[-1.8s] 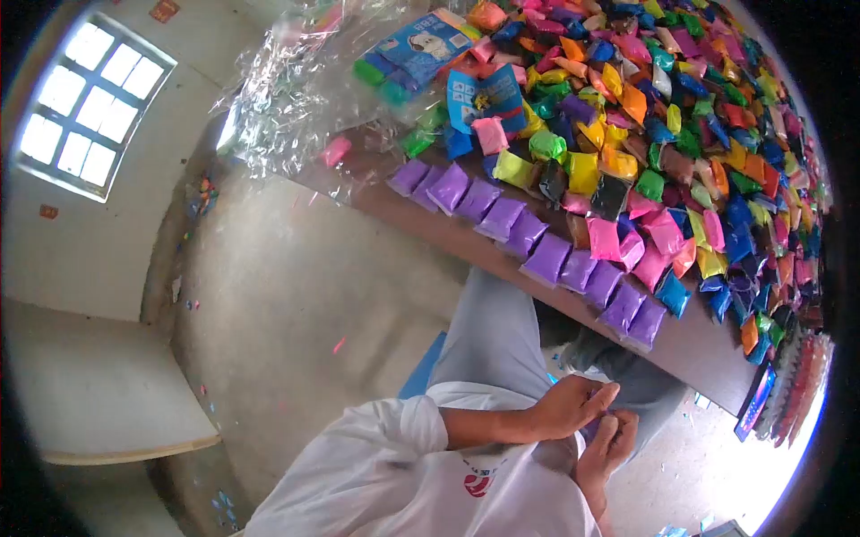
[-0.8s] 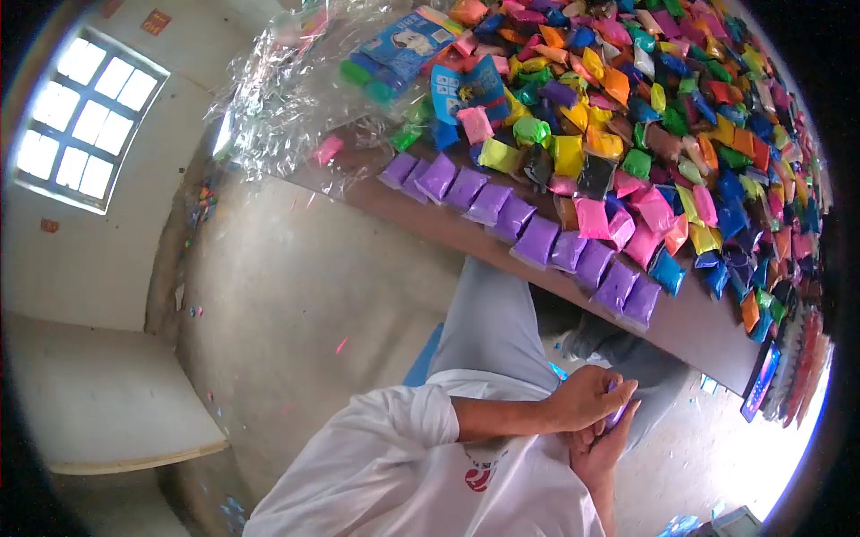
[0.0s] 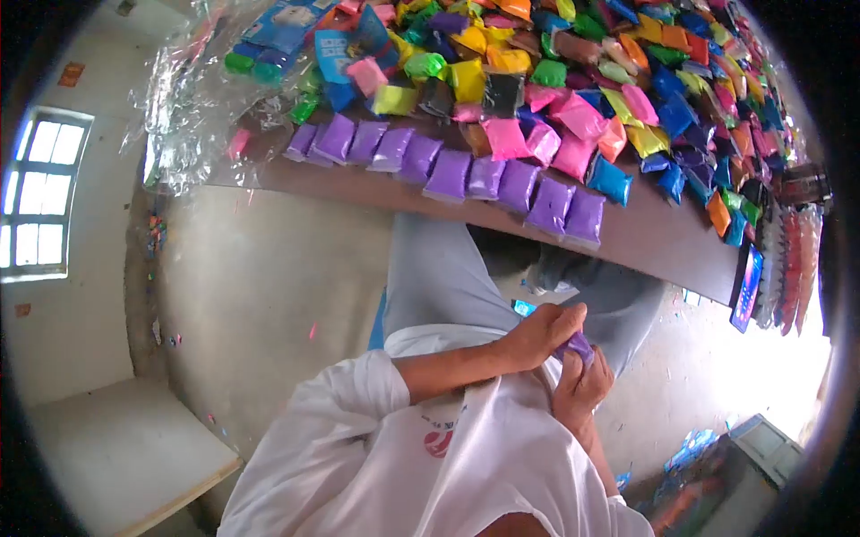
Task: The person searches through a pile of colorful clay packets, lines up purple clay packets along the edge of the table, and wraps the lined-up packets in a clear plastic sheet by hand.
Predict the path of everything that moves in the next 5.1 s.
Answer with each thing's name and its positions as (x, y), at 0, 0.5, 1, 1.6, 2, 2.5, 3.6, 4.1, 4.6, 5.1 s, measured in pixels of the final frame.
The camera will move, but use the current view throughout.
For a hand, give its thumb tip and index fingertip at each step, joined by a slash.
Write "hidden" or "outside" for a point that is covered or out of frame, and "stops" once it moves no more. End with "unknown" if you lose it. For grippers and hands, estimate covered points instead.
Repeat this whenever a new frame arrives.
purple clay packet: (576, 348) (572, 346) (567, 343) (567, 339) (557, 311) (564, 311) (577, 323) (571, 328) (571, 314) (580, 302)
left hand: (583, 309)/(567, 343) (576, 305)/(565, 341) (570, 299)/(558, 333) (573, 299)/(559, 330) (549, 269)/(541, 309) (560, 275)/(546, 307) (566, 306)/(554, 335) (563, 297)/(562, 311) (570, 306)/(568, 305) (572, 308)/(569, 306)
right hand: (569, 351)/(573, 361) (575, 353)/(575, 363) (583, 342)/(574, 346) (587, 330)/(577, 327) (585, 316)/(561, 306) (571, 321)/(559, 318) (583, 332)/(595, 314) (568, 348)/(587, 312) (571, 328)/(581, 315) (591, 313)/(591, 301)

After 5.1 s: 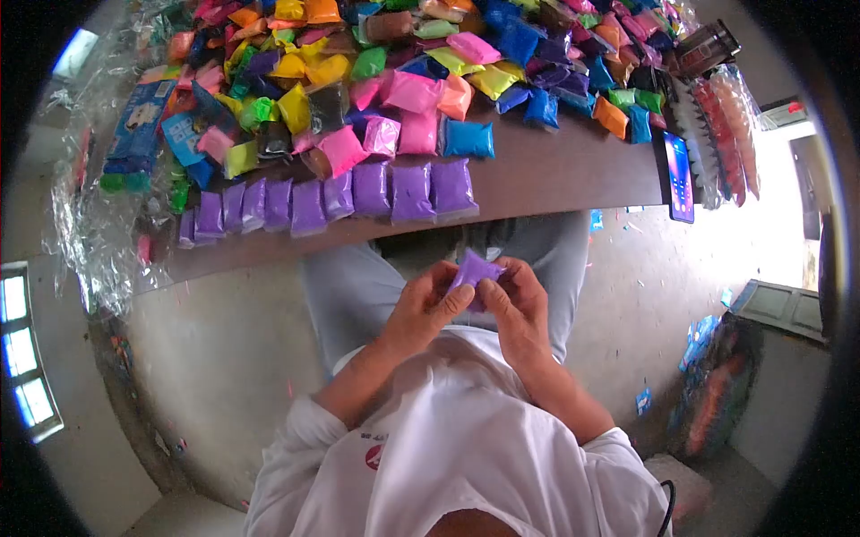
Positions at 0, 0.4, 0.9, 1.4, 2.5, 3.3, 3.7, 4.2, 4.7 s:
purple clay packet: (474, 275) (476, 274) (474, 276) (473, 278) (508, 174) (500, 174) (490, 174) (487, 180) (487, 180)
left hand: (466, 286)/(470, 282) (471, 291)/(467, 288) (466, 285)/(468, 285) (468, 293)/(464, 294) (447, 276)/(440, 282) (441, 272)/(436, 282) (446, 273)/(440, 284) (438, 274)/(436, 280) (436, 275)/(435, 276)
right hand: (488, 282)/(487, 269) (481, 283)/(481, 263) (511, 268)/(483, 264) (488, 277)/(477, 265) (520, 174)/(522, 151) (500, 218)/(495, 175) (483, 223)/(483, 176) (451, 236)/(459, 183) (420, 243)/(428, 187)

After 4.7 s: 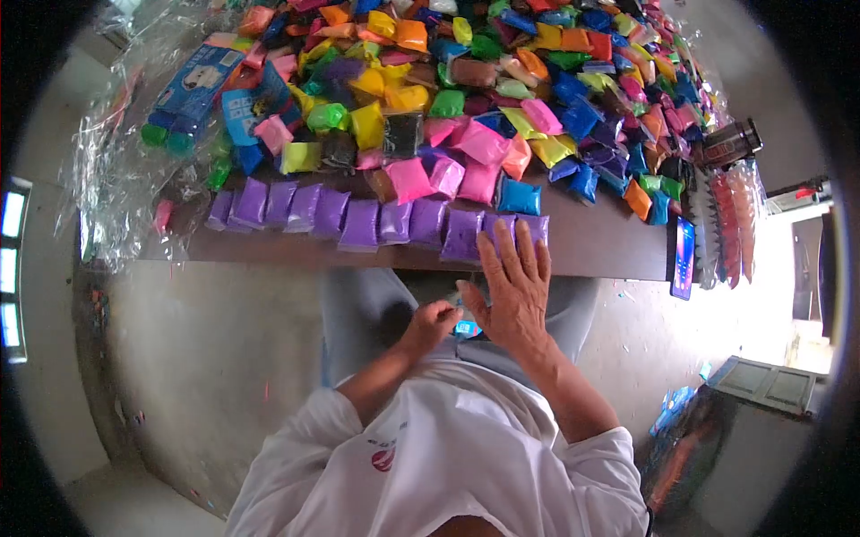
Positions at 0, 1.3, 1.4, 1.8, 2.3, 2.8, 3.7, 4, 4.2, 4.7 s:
square pink clay packet: (408, 180) (408, 180) (408, 180) (408, 180) (408, 180) (408, 180) (404, 177) (404, 167) (396, 162) (389, 133)
black clay packet: (403, 136) (403, 136) (403, 136) (403, 136) (403, 136) (403, 136) (403, 136) (403, 136) (389, 125) hidden
left hand: (459, 313)/(454, 314) (451, 303)/(453, 290) (451, 303)/(453, 290) (452, 307)/(449, 284) (429, 320)/(434, 291) (419, 311)/(434, 304) (445, 301)/(442, 314) (446, 301)/(440, 314) (445, 302)/(440, 314) (442, 296)/(431, 313)
right hand: (467, 283)/(487, 235) (345, 277)/(338, 220) (321, 272)/(313, 215) (305, 260)/(296, 213) (247, 253)/(235, 209) (241, 299)/(222, 266) (422, 196)/(398, 162) (421, 183)/(383, 144) (407, 186)/(366, 156) (395, 146)/(373, 128)

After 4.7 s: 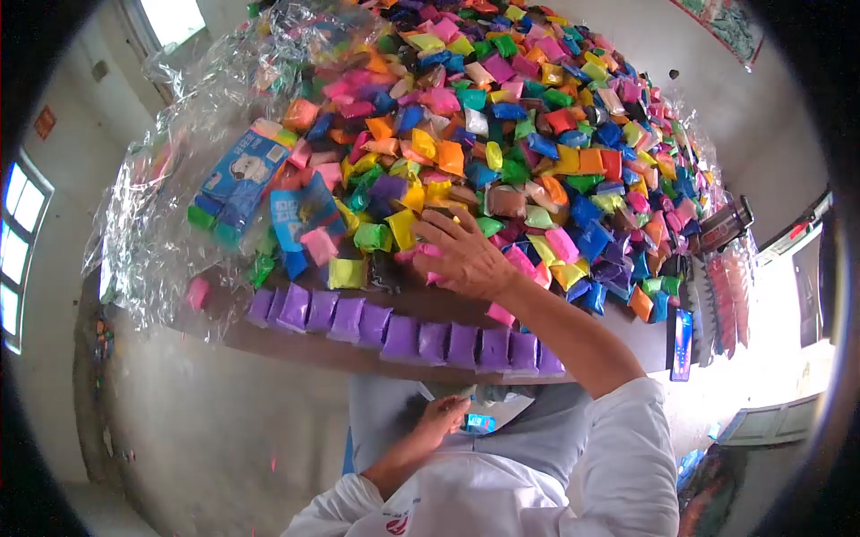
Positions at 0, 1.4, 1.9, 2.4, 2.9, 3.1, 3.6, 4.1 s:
bright pink clay packet: (501, 313) (501, 313) (501, 313) (493, 296) (476, 289) (475, 282) (473, 257) (478, 266)
left hand: (467, 401)/(457, 416) (477, 401)/(471, 408) (476, 399)/(469, 409) (476, 402)/(468, 412) (474, 400)/(465, 410) (467, 399)/(459, 407) (444, 422)/(436, 432) (526, 168)/(512, 164)
right hand: (437, 276)/(420, 259) (545, 320)/(522, 289) (537, 319)/(516, 292) (531, 311)/(512, 292) (510, 307)/(492, 282) (503, 299)/(490, 273) (499, 258)/(493, 235) (534, 167)/(534, 148)

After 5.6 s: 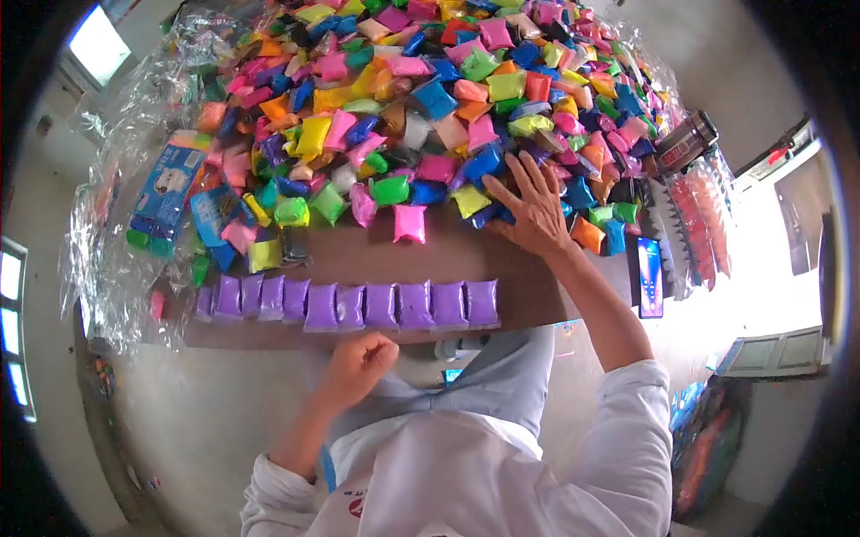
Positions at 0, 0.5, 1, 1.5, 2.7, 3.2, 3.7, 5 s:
purple clay packet: (482, 303) (482, 303) (482, 303) (482, 303) (482, 303) (523, 293) (525, 295) (541, 126)
left hand: (395, 351)/(394, 356) (417, 378)/(418, 383) (405, 375)/(405, 389) (403, 380)/(410, 392) (437, 386)/(440, 401) (447, 387)/(446, 403) (443, 386)/(444, 402) (415, 381)/(415, 397)
right hand: (494, 224)/(488, 179) (525, 230)/(529, 216) (483, 211)/(486, 188) (455, 186)/(461, 165) (566, 316)/(567, 310) (526, 302)/(534, 275) (539, 293)/(556, 265) (558, 204)/(575, 187)

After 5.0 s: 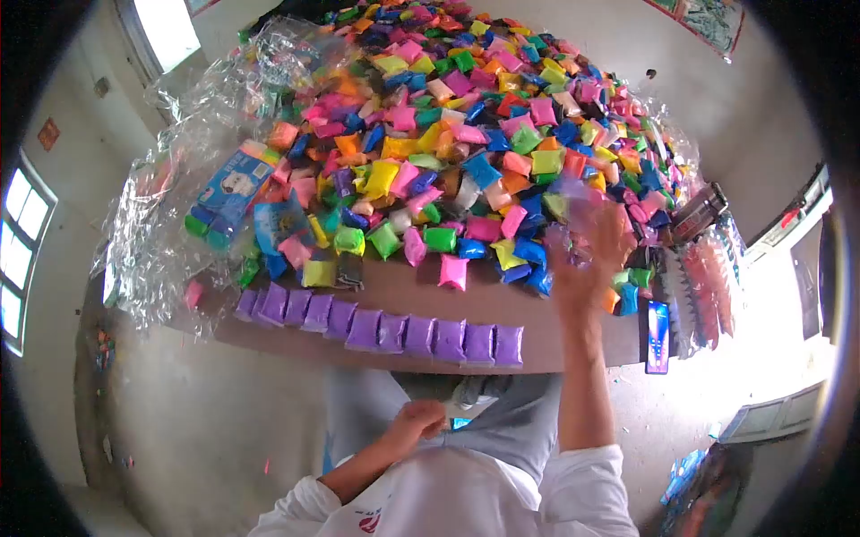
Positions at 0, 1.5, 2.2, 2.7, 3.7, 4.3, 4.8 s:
purple clay packet: (575, 196) hidden hidden (496, 206) stops
clear plastic sheet: (275, 81) (238, 86) (282, 57) (567, 216) (579, 374) (570, 363) (549, 362)
left hand: (439, 407)/(437, 422) (337, 374)/(354, 380) (346, 373)/(365, 379) (421, 396)/(438, 416) (485, 388)/(515, 406) (501, 404)/(498, 421) (497, 415)/(491, 422)
right hand: (583, 261)/(597, 247) (297, 109)/(295, 105) (376, 48)/(381, 45) (617, 292)/(649, 225) (497, 471)/(540, 435) (561, 422)/(569, 412) (598, 323)/(608, 323)

